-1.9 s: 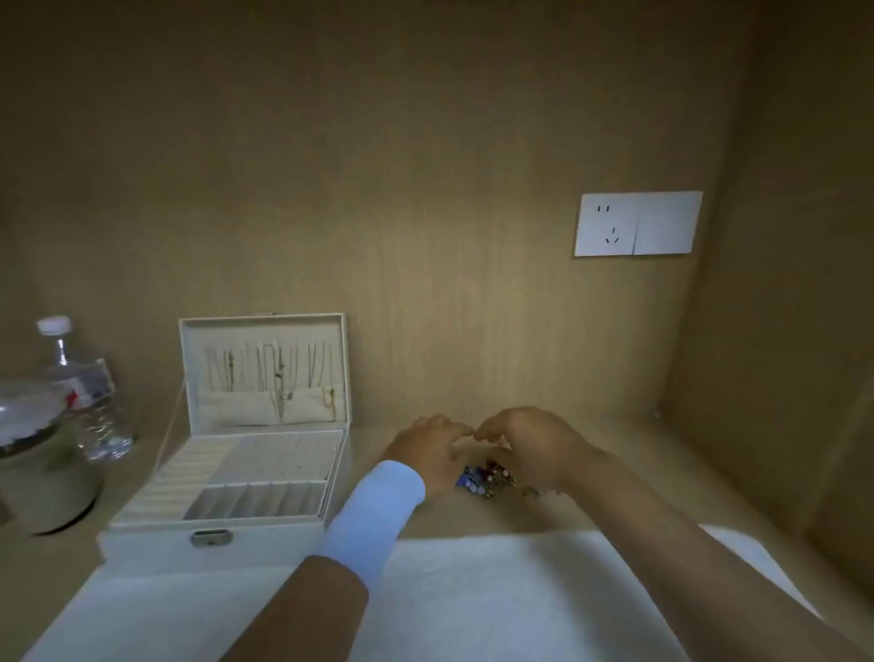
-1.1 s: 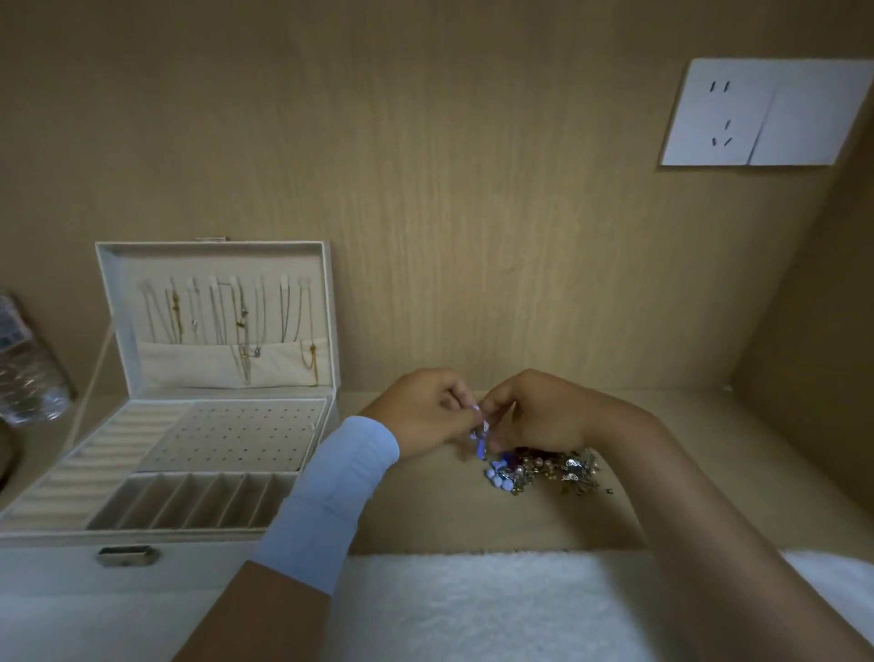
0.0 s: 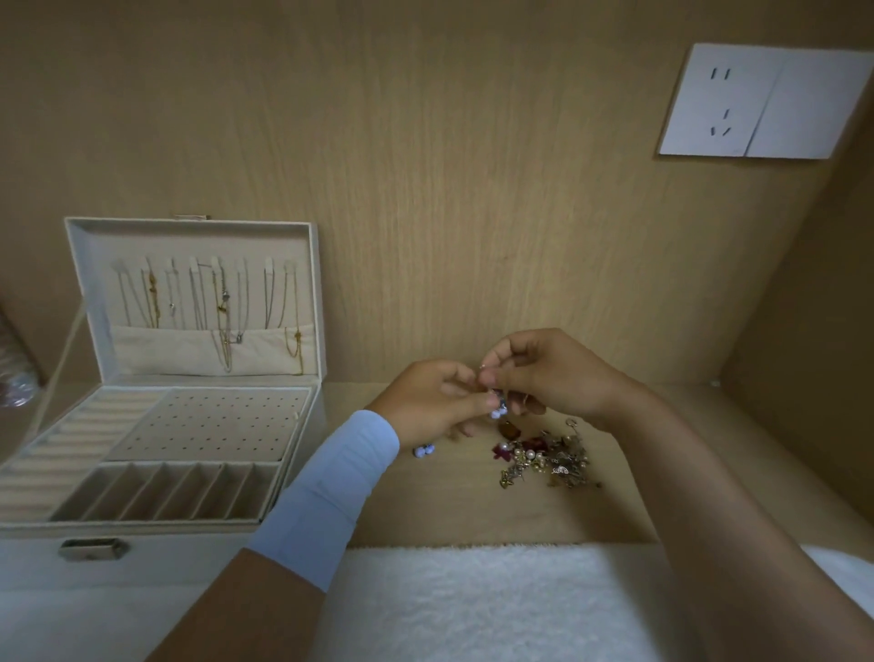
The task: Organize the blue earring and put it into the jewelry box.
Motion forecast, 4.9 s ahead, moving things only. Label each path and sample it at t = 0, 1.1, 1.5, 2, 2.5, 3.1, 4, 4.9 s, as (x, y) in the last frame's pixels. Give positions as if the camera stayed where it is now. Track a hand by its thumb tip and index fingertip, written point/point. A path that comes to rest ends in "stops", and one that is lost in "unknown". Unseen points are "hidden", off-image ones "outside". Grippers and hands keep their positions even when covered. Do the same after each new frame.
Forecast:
blue flower earring: (423, 449) (398, 424) (397, 421) (387, 398) (380, 396) (373, 393) stops
blue flower earring: (498, 407) (437, 425) (429, 414) (413, 390) (396, 392) stops
amber and gold earring: (509, 430) hidden hidden hidden hidden (516, 428) (518, 381) (469, 383)
left hand: (501, 399)/(491, 391) (386, 420)/(378, 405) (389, 422)/(399, 413) (371, 397)/(370, 388) (373, 389)/(370, 391) (510, 415)/(517, 414) (517, 397)/(517, 362) (468, 390)/(469, 385)
right hand: (481, 380)/(484, 377) (422, 424)/(422, 406) (428, 433)/(421, 415) (416, 395)/(421, 395) (449, 378)/(439, 368) (534, 437)/(522, 429) (515, 384)/(512, 377) (498, 419)/(505, 420)

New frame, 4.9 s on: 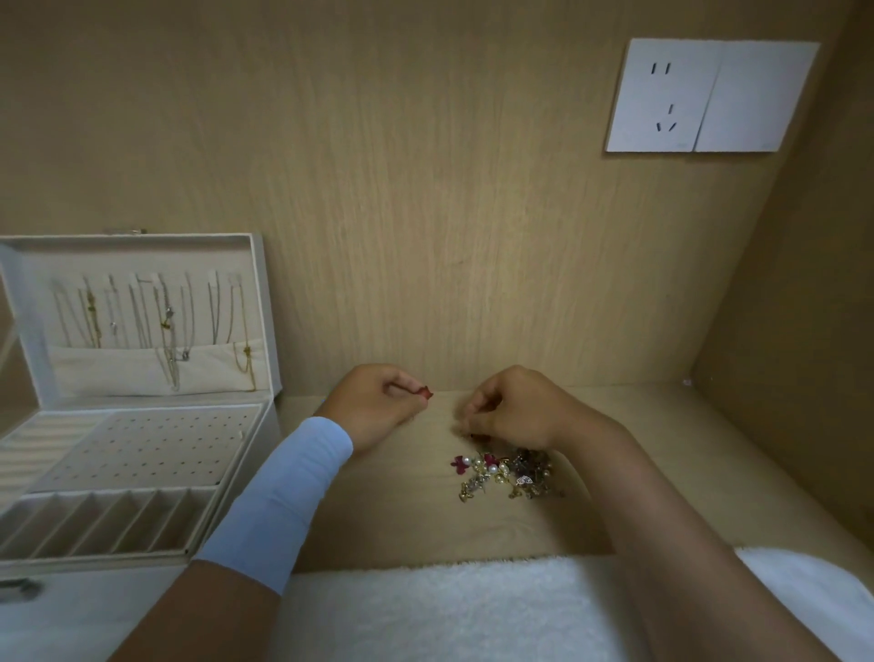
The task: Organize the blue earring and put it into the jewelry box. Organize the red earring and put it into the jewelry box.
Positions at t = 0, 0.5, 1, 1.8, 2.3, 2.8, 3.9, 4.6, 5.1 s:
amber and gold earring: (425, 393) (414, 406) (400, 408) stops
amber and gold earring: (471, 430) (455, 400) (422, 398) (417, 406) stops
white jewelry box: (117, 442) (117, 442) (117, 442) (117, 442) (117, 442) (119, 437) (78, 443) stops
red flower earring: (460, 464) (460, 464) (460, 464) (460, 464) (460, 464) (460, 464) (459, 465) (418, 439) (374, 442)
red flower earring: (490, 461) (490, 461) (490, 461) hidden hidden hidden hidden (493, 458) (426, 455)
left hand: (426, 400)/(428, 394) (420, 401)/(419, 395) (407, 401)/(410, 396) (398, 396)/(412, 380) (346, 372)/(355, 349) (206, 478)/(202, 417) (443, 453)/(456, 445) (417, 437)/(430, 432) (343, 457)/(357, 453)
right hand: (459, 429)/(466, 429) (461, 402)/(460, 394) (432, 401)/(417, 391) (427, 413)/(413, 396) (354, 390)/(358, 364) (146, 608)/(231, 417) (483, 440)/(475, 448) (485, 447)/(488, 453) (388, 453)/(390, 447)

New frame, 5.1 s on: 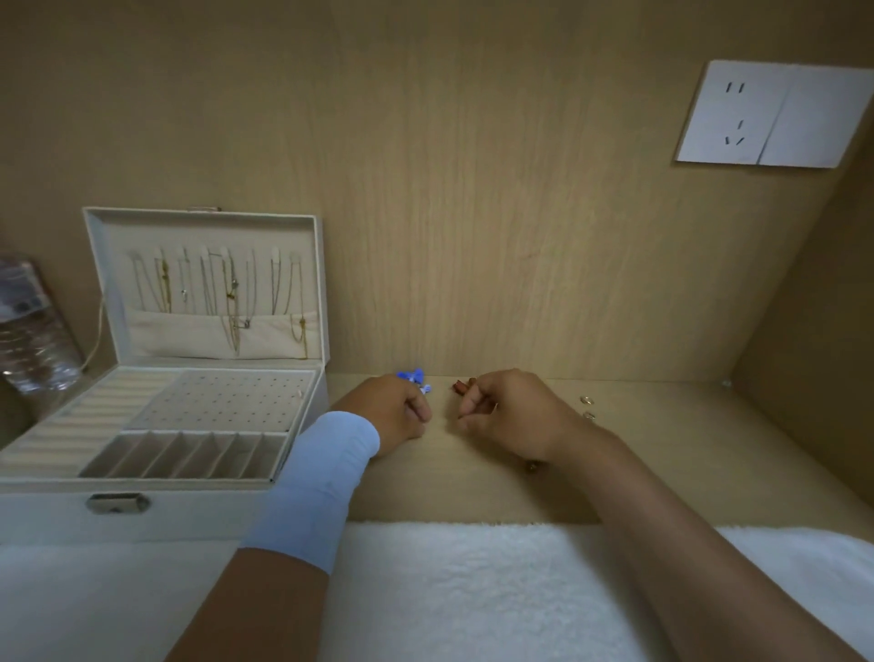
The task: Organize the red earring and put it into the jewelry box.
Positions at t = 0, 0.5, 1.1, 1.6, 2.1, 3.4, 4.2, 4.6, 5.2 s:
red flower earring: (444, 416) (405, 418) (400, 414) stops
red flower earring: (492, 431) (433, 426) (411, 409) stops
round gold earring: hidden hidden hidden hidden (524, 386) (467, 423) stops
left hand: (414, 428)/(428, 426) (402, 417)/(404, 417) (394, 395)/(394, 387) (527, 427)/(532, 428) (531, 406)/(532, 379) (443, 411)/(466, 404) (472, 424)/(475, 417) (469, 409)/(469, 400) (552, 402)/(536, 395)
right hand: (459, 426)/(461, 420) (435, 429)/(431, 418) (426, 394)/(428, 386) (537, 426)/(528, 426) (524, 390)/(528, 392) (499, 427)/(494, 420) (512, 424)/(506, 422) (532, 380)/(523, 383) (553, 390)/(538, 387)

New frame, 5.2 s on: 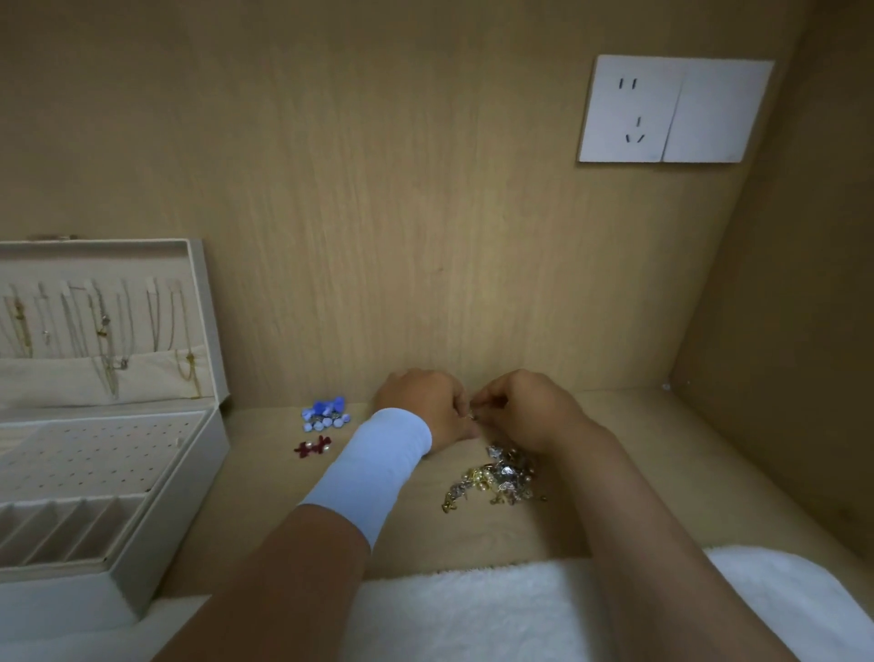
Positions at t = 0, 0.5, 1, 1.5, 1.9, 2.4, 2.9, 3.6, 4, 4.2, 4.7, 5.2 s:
silver earring: hidden (474, 376) (461, 390) (420, 391) (366, 437) (293, 500) (290, 491) stops
silver earring: hidden hidden (493, 451) (423, 466) (351, 480) (341, 504) (313, 491) (308, 490) stops
small metal cluster earring: (449, 502) (449, 502) (449, 502) (449, 502) (449, 502) (449, 502) (449, 502) (449, 502) (449, 502) (458, 493) (460, 511) (462, 529)
left hand: (479, 424)/(464, 416) (469, 380)/(472, 380) (454, 384)/(471, 384) (415, 388)/(424, 392) (324, 480)/(327, 489) (282, 497)/(304, 479) (277, 488)/(297, 458) (304, 475)/(299, 440) (438, 491)/(443, 474) (459, 505)/(461, 494) (466, 497)/(451, 465) (432, 441)/(440, 439)
right hand: (482, 410)/(467, 407) (476, 384)/(473, 381) (485, 453)/(491, 439) (462, 430)/(459, 431) (364, 460)/(351, 476) (345, 483)/(344, 478) (320, 489)/(309, 469) (359, 435)/(357, 429) (481, 472)/(467, 466) (499, 463)/(483, 459) (524, 422)/(507, 421) (485, 453)/(479, 456)

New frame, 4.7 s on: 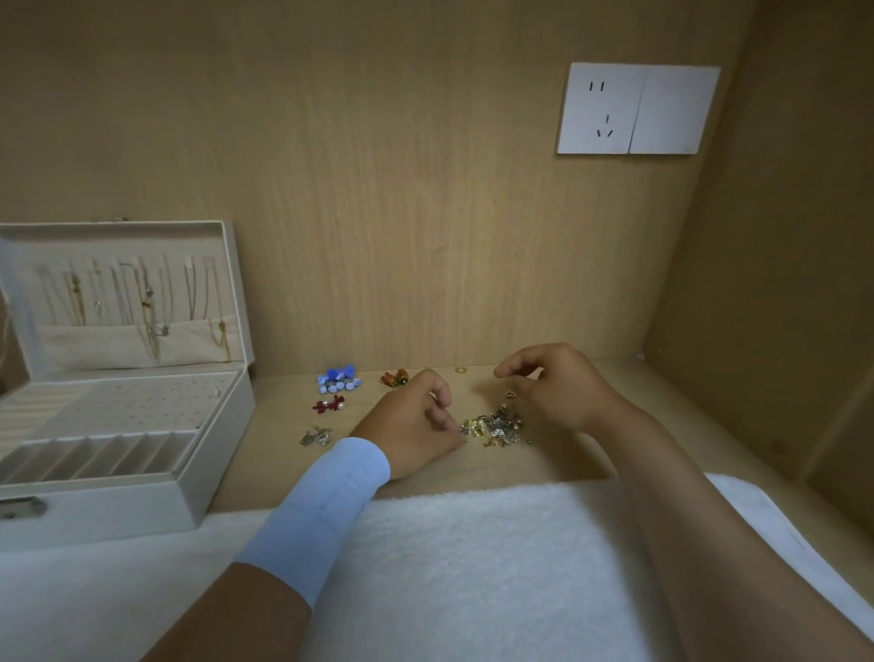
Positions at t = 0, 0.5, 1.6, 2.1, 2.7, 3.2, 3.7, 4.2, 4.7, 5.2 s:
dark gold earring pair: hidden (437, 389) (410, 366) (397, 367) (398, 441) (375, 443) stops
small gold earring: hidden hidden hidden hidden hidden hidden hidden (466, 428) (459, 374) (429, 371)
left hand: (461, 438)/(449, 410) (433, 391)/(439, 388) (405, 364)/(409, 369) (393, 361)/(400, 372) (371, 444)/(383, 417) (365, 432)/(373, 431) (412, 395)/(423, 388) (454, 434)/(459, 428) (463, 386)/(458, 371) (429, 375)/(433, 368)
right hand: (511, 379)/(497, 378) (479, 406)/(473, 409) (417, 363)/(419, 363) (399, 371)/(394, 360) (399, 434)/(389, 431) (381, 441)/(365, 399) (499, 389)/(484, 385) (474, 426)/(479, 424) (462, 373)/(461, 371) (468, 424)/(448, 419)

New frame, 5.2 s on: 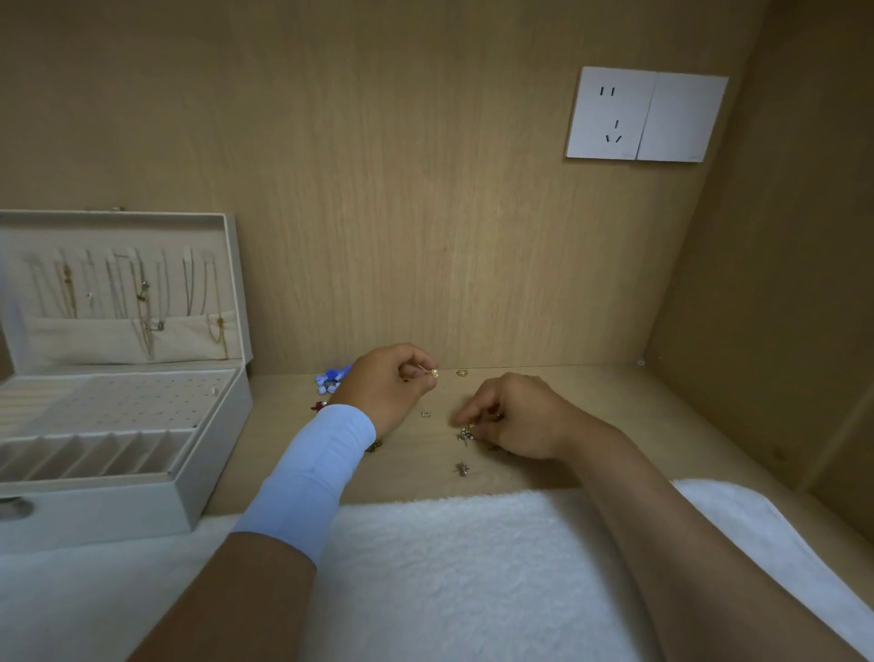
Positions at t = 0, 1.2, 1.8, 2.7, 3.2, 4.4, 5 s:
small gold earring: (433, 373) (448, 388) (446, 384) hidden hidden hidden hidden
small gold earring: (466, 433) (461, 387) (455, 384) hidden hidden hidden hidden
left hand: (433, 377)/(437, 369) (445, 386)/(449, 375) (450, 356)/(460, 354) (473, 355)/(473, 364) (433, 386)/(437, 385) (430, 427)/(433, 423) (485, 437)/(488, 435)
right hand: (471, 428)/(451, 423) (467, 393)/(455, 377) (505, 359)/(499, 356) (499, 363)/(495, 365) (450, 397)/(445, 390) (443, 393)/(446, 391) (517, 413)/(512, 402)

